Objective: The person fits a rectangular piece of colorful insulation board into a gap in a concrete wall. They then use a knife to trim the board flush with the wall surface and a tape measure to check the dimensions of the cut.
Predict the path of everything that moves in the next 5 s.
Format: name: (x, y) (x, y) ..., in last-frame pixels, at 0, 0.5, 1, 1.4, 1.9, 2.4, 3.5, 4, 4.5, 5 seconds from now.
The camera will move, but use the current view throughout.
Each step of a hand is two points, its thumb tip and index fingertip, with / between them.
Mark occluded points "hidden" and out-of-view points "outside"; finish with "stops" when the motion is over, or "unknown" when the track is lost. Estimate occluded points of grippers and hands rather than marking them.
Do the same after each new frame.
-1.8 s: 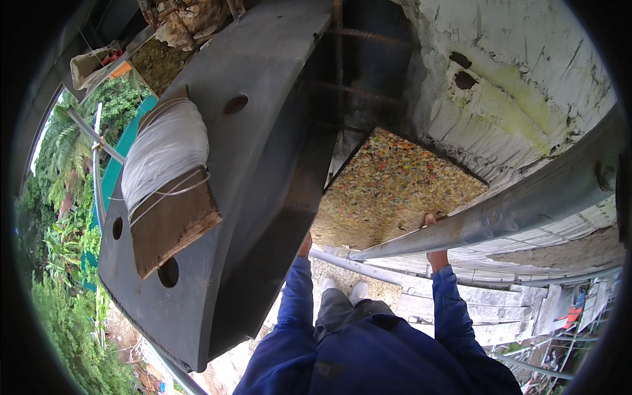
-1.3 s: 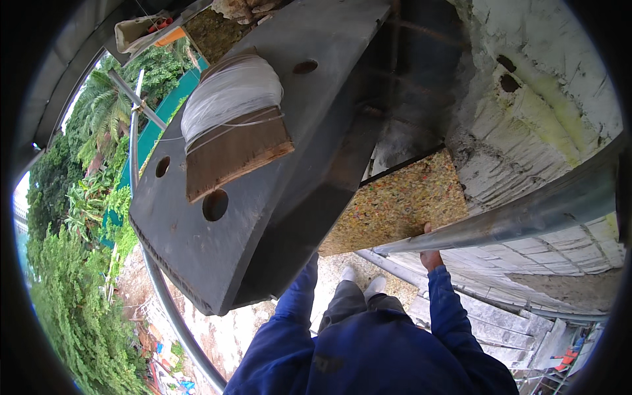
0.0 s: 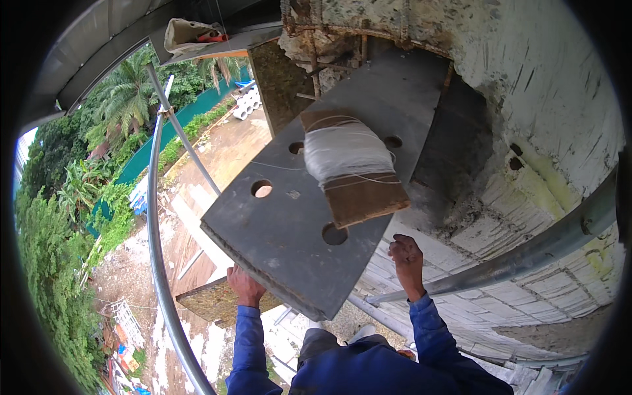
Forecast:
multicolored speckled board: (219, 301) (209, 295) (249, 269) (235, 269) (238, 282) (264, 294) (280, 288) (281, 292) stops
small metal nail: hidden hidden hidden (399, 259) (327, 289) (316, 289) (288, 284) (269, 276) (263, 276) (262, 276)
left hand: (263, 268)/(253, 261) (250, 260)/(240, 254) (241, 256)/(232, 260) (228, 261)/(222, 266) (233, 274)/(228, 279) (259, 291)/(255, 295) (259, 278)/(258, 281) stops
right hand: (391, 247)/(392, 241) (398, 175)/(400, 167) (429, 198)/(433, 189) (410, 272)/(407, 266) (327, 290)/(325, 282) (313, 284)/(312, 286) (289, 285)/(290, 285) (268, 278)/(269, 278) (263, 277)/(265, 276) (262, 278)/(264, 276)

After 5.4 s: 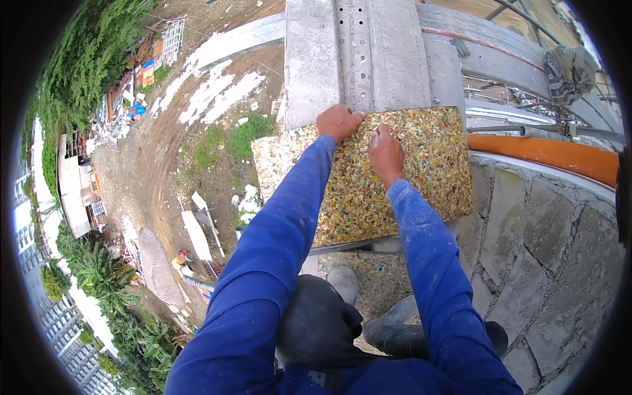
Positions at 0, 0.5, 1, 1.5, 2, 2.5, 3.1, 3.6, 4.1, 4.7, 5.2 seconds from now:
small metal nail: (377, 130) (374, 118) (371, 116) (381, 122) (379, 120) (374, 122) (373, 120) (376, 137) (373, 120) (376, 128) (373, 117)
left hand: (362, 116)/(347, 122) (362, 120)/(350, 124) (362, 120)/(351, 124) (361, 122)/(352, 124) (352, 106)/(346, 92) (347, 115)/(338, 96) stops
right hand: (374, 133)/(378, 130) (371, 119)/(376, 120) (368, 118)/(374, 118) (374, 125)/(379, 123) (374, 121)/(378, 121) (369, 123)/(375, 123) (369, 120)/(374, 122) (373, 137)/(379, 136) (370, 121)/(376, 121) (372, 132)/(377, 131) (370, 122)/(376, 122)

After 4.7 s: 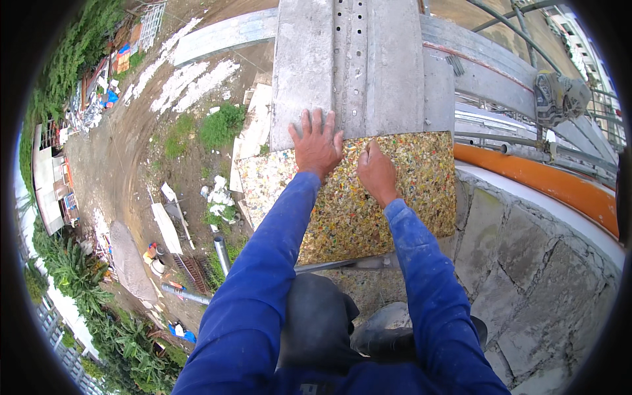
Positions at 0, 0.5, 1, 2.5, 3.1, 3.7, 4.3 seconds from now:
multicolored speckled board: (346, 199) (346, 197) (346, 198) (346, 197) (352, 191) stops
small metal nail: (367, 147) (366, 135) (368, 137) (376, 153) (390, 229) (375, 238) (374, 233)
left hand: (339, 133)/(331, 112) (340, 132)/(332, 111) (340, 131)/(332, 110) (340, 132)/(331, 110) (341, 136)/(338, 124) (350, 135)/(347, 128) (344, 139)/(340, 119)
right hand: (363, 152)/(368, 150) (362, 141)/(367, 141) (364, 140)/(368, 139) (375, 160)/(380, 157) (388, 230)/(389, 231) (371, 241)/(370, 241) (371, 237)/(371, 233)

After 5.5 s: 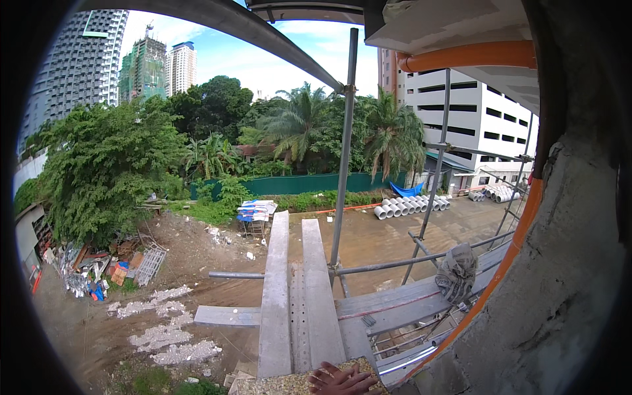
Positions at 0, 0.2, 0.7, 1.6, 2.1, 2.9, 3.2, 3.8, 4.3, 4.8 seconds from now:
hand saw with orange and blue handle: hidden hidden hidden hidden hidden hidden hidden outside (447, 3) (457, 7)
orange tube blade sheath: hidden hidden hidden hidden hidden outside (455, 1) (450, 11) outside outside
cream cloth tool bag: hidden hidden outside outside outside outside outside outside (429, 9) (429, 9)
left hand: outside/(375, 381) (334, 306)/(328, 284) (278, 48)/(277, 43) (315, 69)/(304, 65) (325, 75)/(302, 61) outside outside (432, 7)/(435, 13) (443, 7)/(445, 5) (431, 6)/(432, 5)
right hand: (360, 393)/(352, 374) (418, 356)/(387, 347) (375, 384)/(360, 379) (564, 99)/(553, 107) (476, 45)/(467, 67) outside outside (465, 11)/(472, 12) outside outside

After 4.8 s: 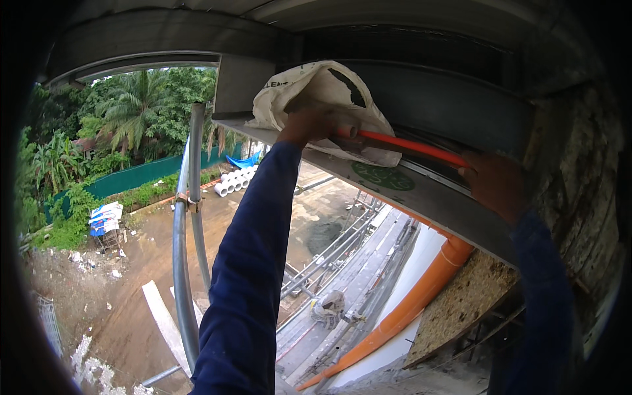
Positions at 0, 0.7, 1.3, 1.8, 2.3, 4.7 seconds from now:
hand saw with orange and blue handle: (375, 144) (438, 156) (259, 129) (148, 129) (109, 146) outside
orange tube blade sheath: (413, 147) (470, 148) (440, 131) (450, 131) (388, 144) hidden
left hand: (333, 123)/(334, 113) (360, 149)/(370, 125) (156, 151)/(153, 144) (103, 178)/(99, 179) (95, 213)/(92, 211) unknown
right hand: (465, 171)/(468, 159) (552, 191)/(551, 155) (482, 154)/(479, 133) (494, 147)/(489, 131) (423, 170)/(422, 164) outside

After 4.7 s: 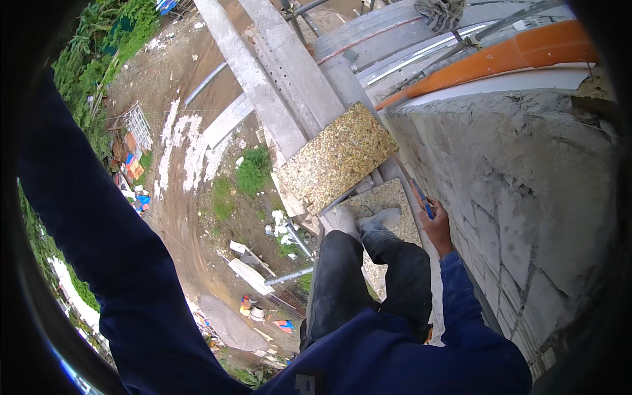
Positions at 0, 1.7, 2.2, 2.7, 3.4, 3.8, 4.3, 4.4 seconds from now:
hand saw with orange and blue handle: (417, 193) (412, 205) (390, 185) (373, 154) (373, 151) (367, 153) (346, 159) (341, 157)
right hand: (418, 211)/(423, 200) (421, 229)/(426, 219) (405, 215)/(408, 205) (380, 180)/(382, 172) (384, 177)/(387, 171) (380, 177)/(383, 171) (362, 181)/(364, 175) (356, 178)/(358, 173)

